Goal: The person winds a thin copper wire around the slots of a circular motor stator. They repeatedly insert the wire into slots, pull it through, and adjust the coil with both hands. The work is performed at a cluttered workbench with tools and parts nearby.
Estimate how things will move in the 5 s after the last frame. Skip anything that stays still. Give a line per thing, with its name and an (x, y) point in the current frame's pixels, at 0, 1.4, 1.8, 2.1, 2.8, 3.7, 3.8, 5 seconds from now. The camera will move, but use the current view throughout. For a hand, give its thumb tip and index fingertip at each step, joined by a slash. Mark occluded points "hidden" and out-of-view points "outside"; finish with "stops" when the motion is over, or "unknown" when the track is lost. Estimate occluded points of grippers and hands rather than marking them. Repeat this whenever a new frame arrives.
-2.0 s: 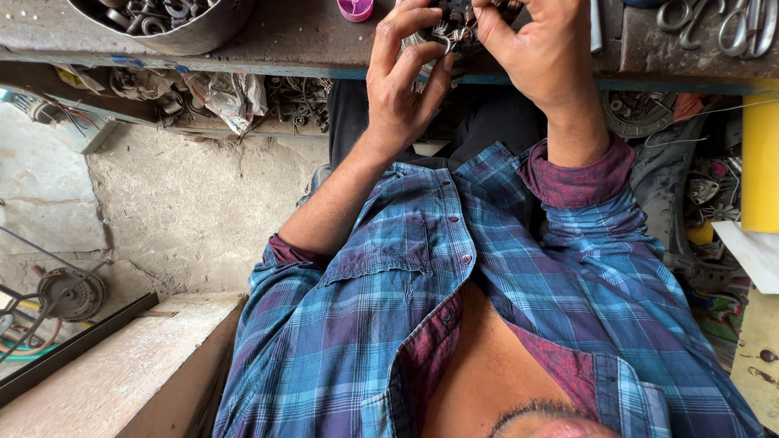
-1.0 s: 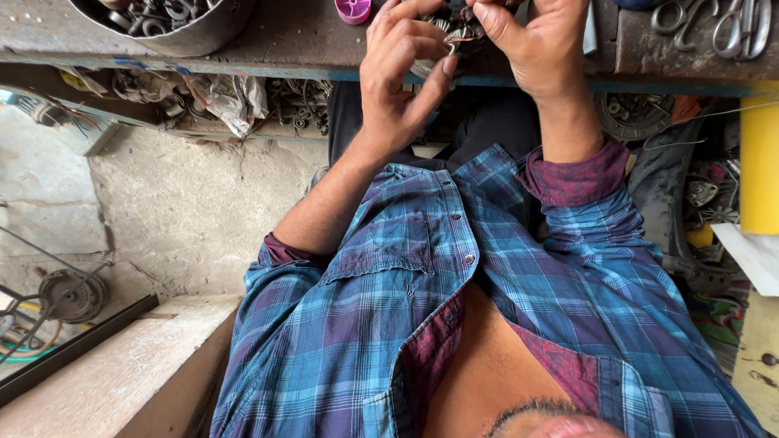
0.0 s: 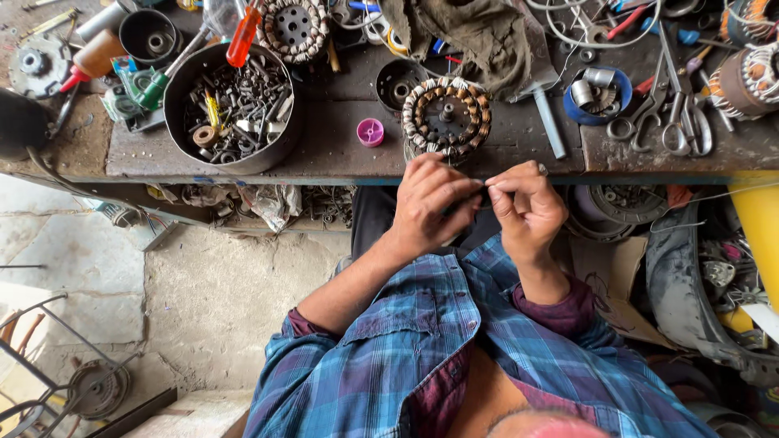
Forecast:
thin copper wire: (482, 185) (461, 198) (460, 198) (472, 173) (487, 168) (484, 163) (482, 166) (475, 199)
left hand: (474, 201)/(475, 184) (458, 183)/(453, 171) (459, 181)/(451, 174) (455, 180)/(450, 174) (471, 197)/(469, 187) (458, 167)/(440, 151) (458, 170)/(439, 152) (456, 169)/(458, 143)
right hand: (492, 187)/(501, 187) (463, 170)/(476, 168) (466, 172)/(478, 169) (492, 144)/(506, 144) (502, 140)/(515, 142) (500, 154)/(511, 155) (498, 155)/(509, 156) (491, 191)/(510, 189)

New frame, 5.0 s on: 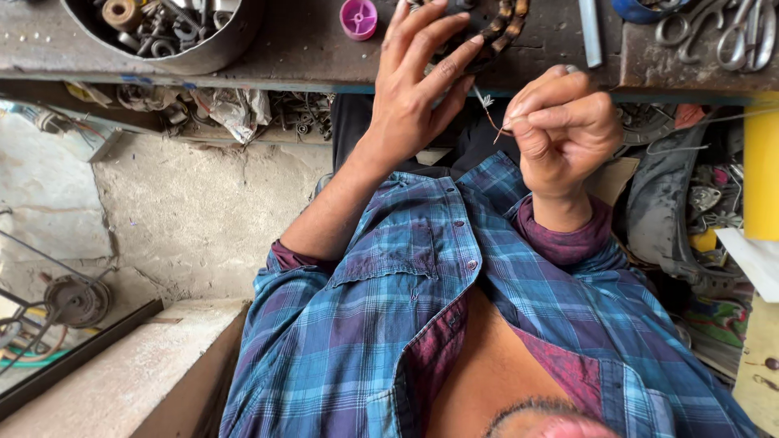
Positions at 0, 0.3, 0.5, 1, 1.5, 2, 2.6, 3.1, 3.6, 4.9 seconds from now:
thin copper wire: (494, 124) (485, 74) (477, 53) (475, 46) (471, 45) (474, 49) (471, 48) (471, 47) (465, 59) (474, 77)
left hand: (467, 78)/(477, 39) (464, 72)/(471, 50) (467, 74)/(468, 54) (467, 74)/(466, 54) (468, 75)/(465, 54) (467, 74)/(464, 54) (464, 71)/(462, 53) (463, 69)/(455, 50) (342, 14)/(325, 13) (439, 89)/(434, 77)
right hand: (518, 114)/(543, 112) (500, 46)/(520, 40) (490, 29)/(500, 27) (485, 20)/(494, 26) (486, 29)/(487, 30) (490, 28)/(490, 31) (484, 31)/(488, 33) (488, 28)/(490, 33) (488, 43)/(483, 39) (485, 38)/(487, 38)

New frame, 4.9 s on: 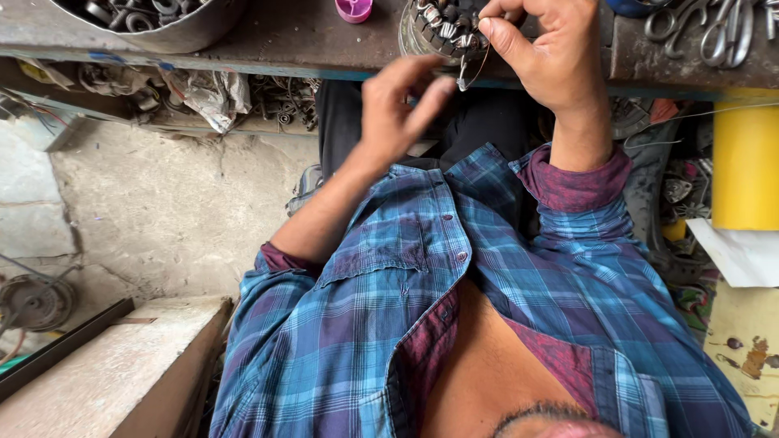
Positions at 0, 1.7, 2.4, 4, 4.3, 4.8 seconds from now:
thin copper wire: (480, 66) (460, 43) (460, 53) (458, 91) (452, 92) (457, 127)
left hand: (442, 78)/(437, 66) (440, 51)/(451, 61) (449, 56)/(464, 61) (449, 133)/(438, 138) (442, 127)/(430, 135) (455, 182)/(442, 184)
right hand: (493, 25)/(495, 25) (478, 27)/(484, 23) (483, 50)/(479, 29) (495, 27)/(496, 19) (479, 21)/(489, 21) (528, 21)/(531, 46)

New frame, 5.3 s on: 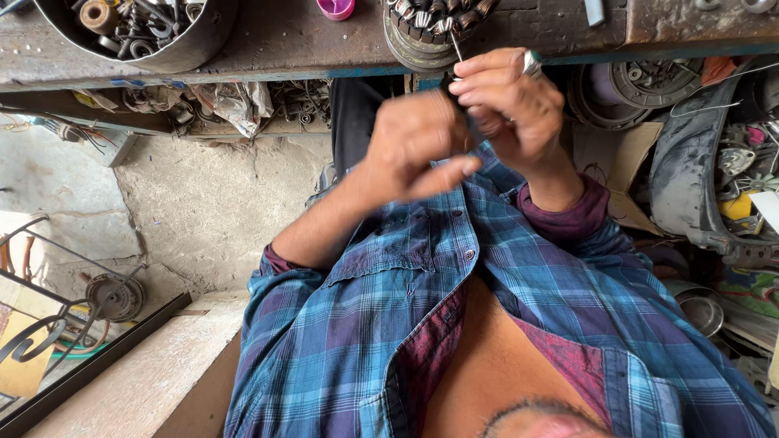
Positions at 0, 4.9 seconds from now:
thin copper wire: (467, 116) (493, 52)
left hand: (477, 164)/(457, 141) (378, 17)/(367, 6)
right hand: (460, 109)/(463, 97) outside

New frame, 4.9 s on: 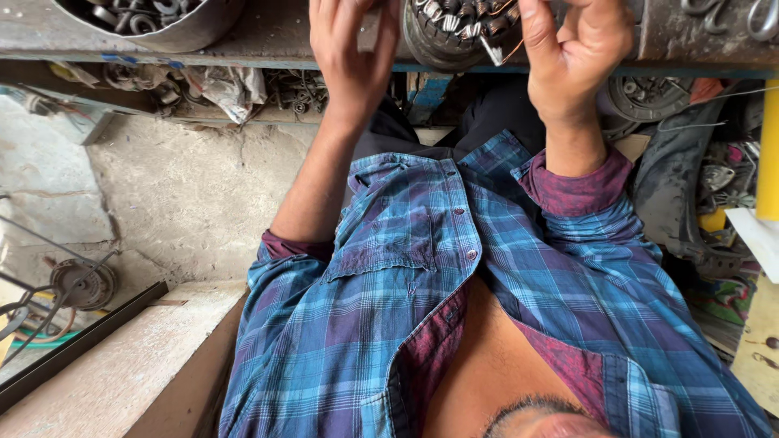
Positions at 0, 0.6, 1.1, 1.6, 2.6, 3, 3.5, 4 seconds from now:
thin copper wire: (512, 51) (522, 25) (515, 15) (488, 14) (495, 33) (491, 32) (475, 35) hidden
left hand: (396, 8)/outside (508, 39)/(510, 22) (497, 29)/(502, 6) (483, 17)/(480, 2) (439, 46)/(432, 6) (437, 49)/(430, 6) (440, 49)/(428, 7) (425, 48)/(407, 3)
right hand: outside (524, 47)/(549, 32) (524, 19)/(535, 10) (498, 10)/(511, 7) (502, 14)/(496, 9) (491, 6)/(490, 2) (480, 4)/outside (515, 52)/(512, 20)

